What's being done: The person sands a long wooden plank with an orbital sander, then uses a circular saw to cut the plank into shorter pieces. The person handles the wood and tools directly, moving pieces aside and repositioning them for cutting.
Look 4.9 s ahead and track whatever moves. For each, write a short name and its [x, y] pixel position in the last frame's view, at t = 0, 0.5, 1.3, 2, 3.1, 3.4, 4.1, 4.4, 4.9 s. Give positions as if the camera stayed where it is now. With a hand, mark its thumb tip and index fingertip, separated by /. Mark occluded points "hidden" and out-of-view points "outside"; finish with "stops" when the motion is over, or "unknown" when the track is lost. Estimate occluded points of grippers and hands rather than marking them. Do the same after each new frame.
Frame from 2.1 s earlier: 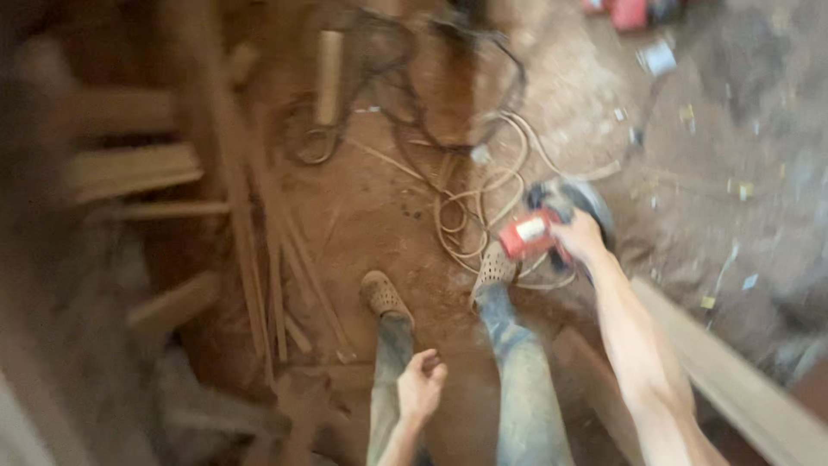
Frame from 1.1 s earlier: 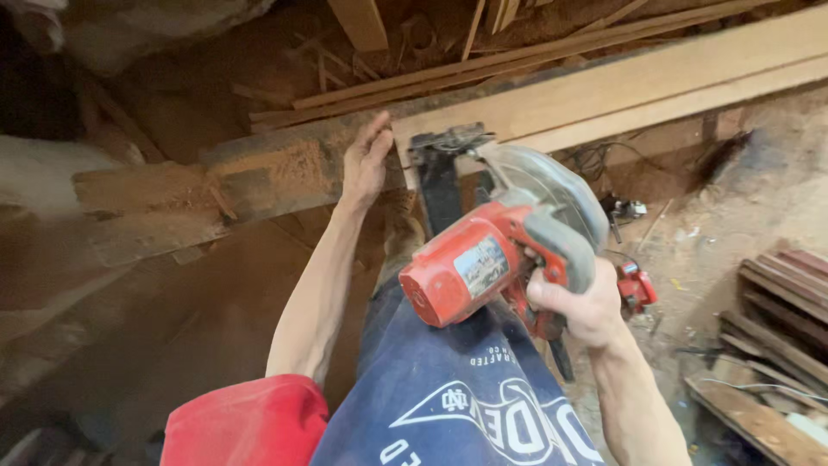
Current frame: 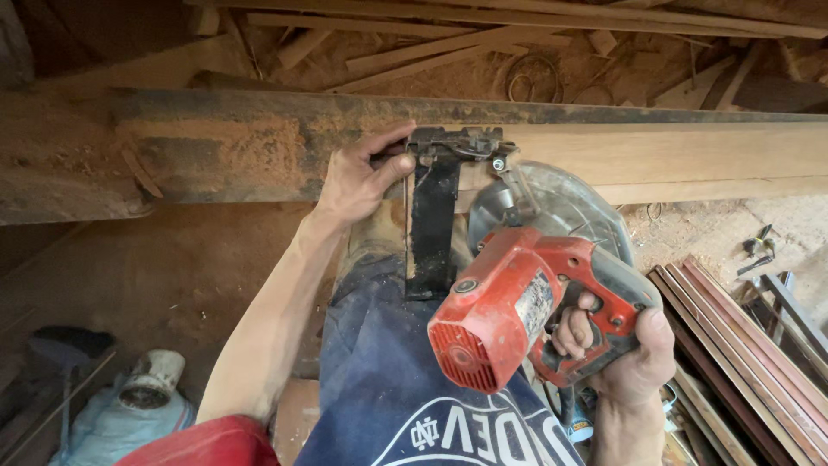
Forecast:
red circular saw: [524, 274] [535, 275] [545, 279] [548, 279] [555, 279] [558, 280] [566, 280] [573, 281] [577, 263]
long light wooden plank: [634, 159] [635, 163] [645, 166] [650, 169] [661, 180] [665, 183] [678, 187] [685, 193] [707, 195]
left hand: [415, 163]/[409, 127] [421, 159]/[415, 133] [427, 167]/[421, 133] [426, 172]/[419, 139] [428, 179]/[421, 160] [428, 179]/[422, 162] [429, 187]/[426, 175] [431, 192]/[426, 181] [431, 196]/[428, 188]
right hand: [662, 314]/[588, 307] [677, 318]/[602, 313] [696, 323]/[617, 322] [702, 326]/[618, 322] [705, 343]/[631, 323] [704, 346]/[634, 323] [719, 351]/[645, 323] [720, 364]/[650, 328] [672, 347]/[659, 301]

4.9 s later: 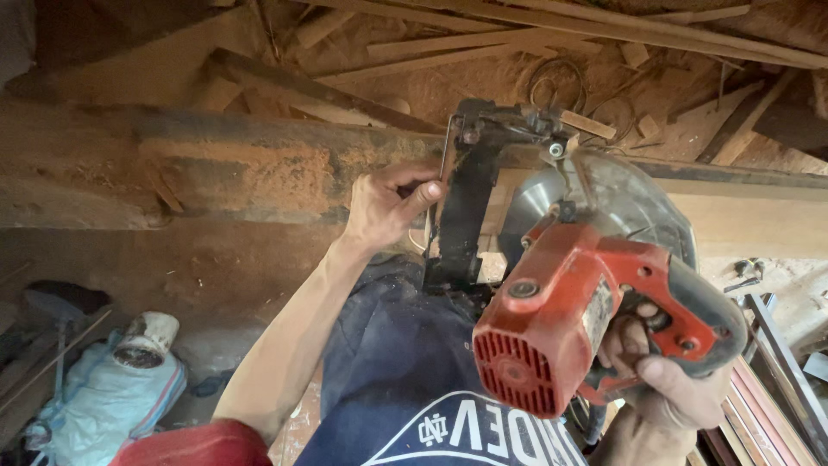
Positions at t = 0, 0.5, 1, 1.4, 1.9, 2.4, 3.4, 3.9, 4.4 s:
red circular saw: [576, 274] [604, 43] [595, 320] [545, 398] [553, 398] [639, 307] [612, 282] [560, 279] [563, 295]
long light wooden plank: [712, 217] [775, 113] [710, 119] [716, 176] [802, 149] [771, 132] [708, 118] [669, 149] [666, 172]
left hand: [438, 189]/[435, 178] [400, 53]/[422, 61] [451, 148]/[503, 56] [535, 276]/[563, 217] [659, 170]/[704, 175] [686, 107]/[755, 60] [455, 99]/[446, 65] [455, 149]/[460, 110] [470, 178]/[468, 135]
right hand: [656, 368]/[649, 321] [680, 132]/[670, 112] [570, 345]/[578, 337] [530, 412]/[536, 410] [536, 413]/[543, 410] [623, 326]/[624, 322] [590, 344]/[608, 315] [684, 326]/[604, 291] [712, 364]/[620, 341]

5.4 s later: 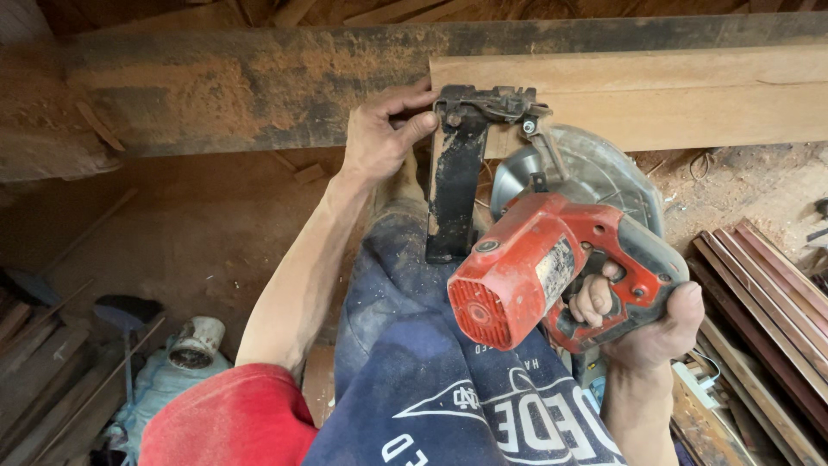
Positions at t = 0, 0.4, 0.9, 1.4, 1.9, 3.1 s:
long light wooden plank: [634, 100] [635, 100] [629, 104] [631, 110] [630, 116] [642, 129]
left hand: [439, 121]/[435, 93] [435, 119]/[430, 97] [436, 120]/[431, 106] [435, 122]/[432, 113] [435, 129]/[433, 120] [433, 152]/[430, 141]
right hand: [707, 288]/[615, 284] [711, 287]/[619, 283] [706, 294]/[621, 284] [699, 300]/[624, 283] [703, 300]/[624, 283] [699, 318]/[628, 277]

